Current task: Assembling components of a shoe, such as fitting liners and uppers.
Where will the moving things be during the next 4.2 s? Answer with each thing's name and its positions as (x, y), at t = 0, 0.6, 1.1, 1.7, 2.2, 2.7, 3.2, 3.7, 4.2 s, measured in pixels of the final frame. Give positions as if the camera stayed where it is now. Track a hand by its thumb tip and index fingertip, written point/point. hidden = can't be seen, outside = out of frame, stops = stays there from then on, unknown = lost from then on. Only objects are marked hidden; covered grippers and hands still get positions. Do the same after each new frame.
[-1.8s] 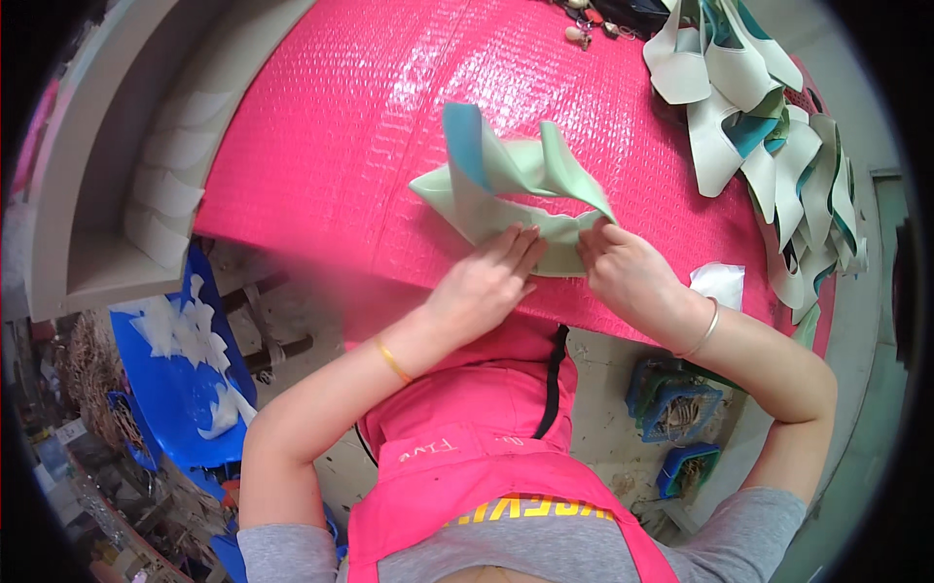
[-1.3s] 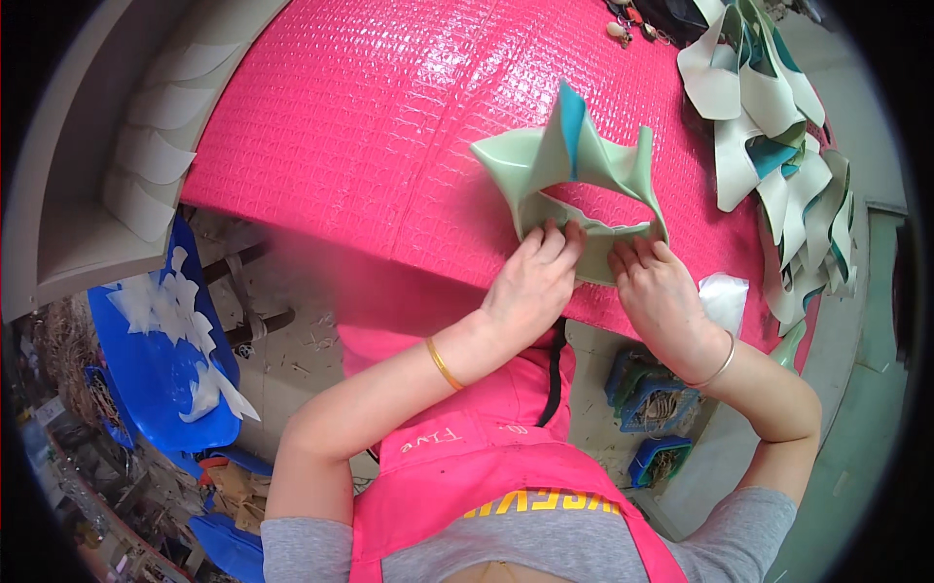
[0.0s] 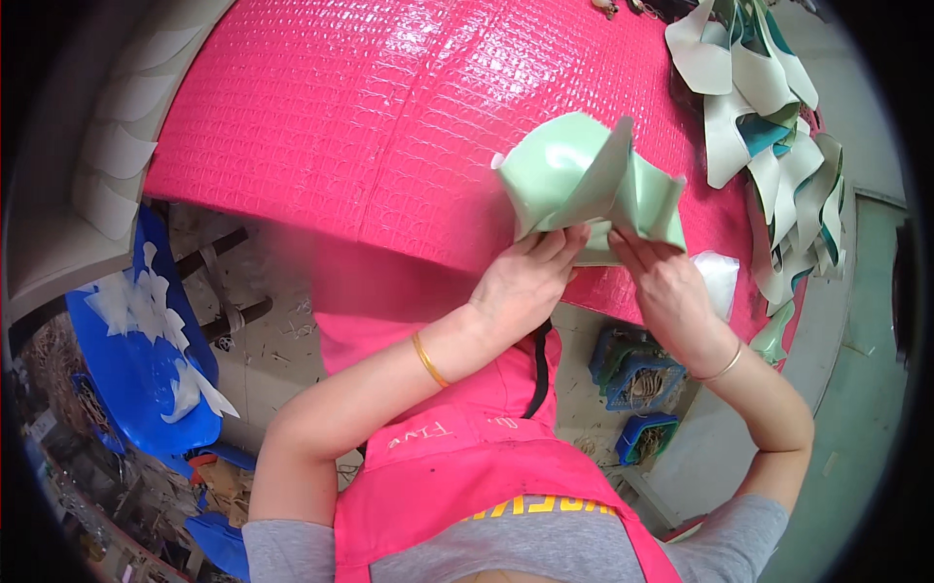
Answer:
pale green shoe upper with teal lining: (587, 192) (572, 147) (613, 175) (609, 207) (527, 116) (522, 146) (509, 172) (513, 195) (522, 150)
left hand: (565, 275)/(578, 232) (597, 258)/(602, 234) (605, 308)/(614, 289) (550, 303)/(544, 264) (487, 172)/(508, 150) (507, 79)/(478, 69) (484, 77)/(460, 39) (448, 213)/(447, 192) (507, 321)/(488, 306)
right hand: (641, 272)/(623, 238) (638, 256)/(636, 246) (631, 314)/(654, 281) (597, 169)/(619, 168) (548, 235)/(567, 201) (540, 155)/(540, 149) (584, 152)/(587, 145) (577, 189)/(562, 163) (522, 108)/(521, 88)

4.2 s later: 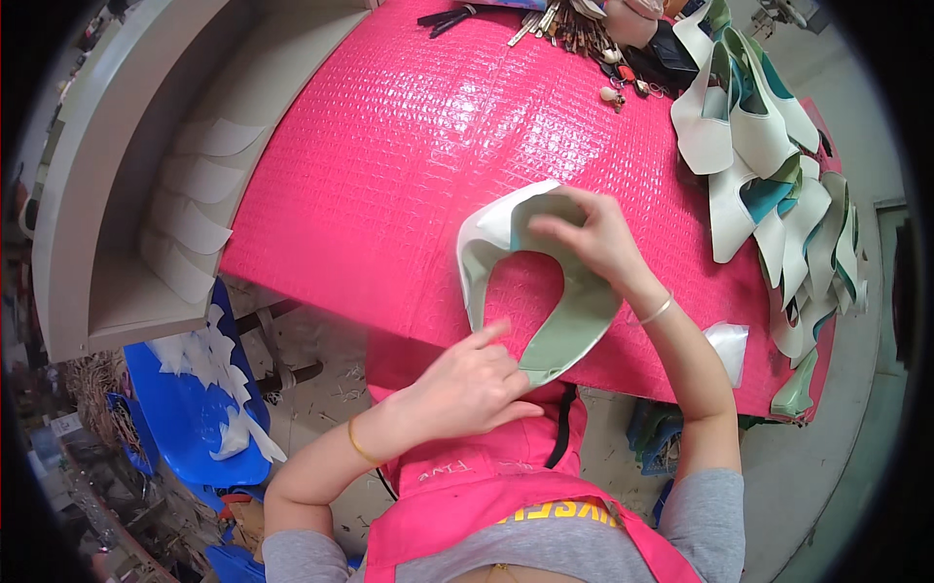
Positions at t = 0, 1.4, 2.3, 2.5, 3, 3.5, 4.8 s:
pale green shoe upper with teal lining: (540, 262) (551, 303) (557, 291) (564, 292) (579, 326) (580, 330) (582, 340)
left hand: (526, 402)/(510, 390) (519, 303)/(522, 264) (543, 287)/(550, 251) (550, 418)/(543, 400) (542, 338)/(552, 299) (565, 320)/(575, 288) (625, 283)/(628, 277)
right hand: (540, 223)/(541, 201) (534, 249)/(533, 235) (567, 239)/(580, 233) (581, 269)/(578, 249) (575, 274)/(576, 250) (574, 265)/(579, 244) (628, 347)/(622, 325)

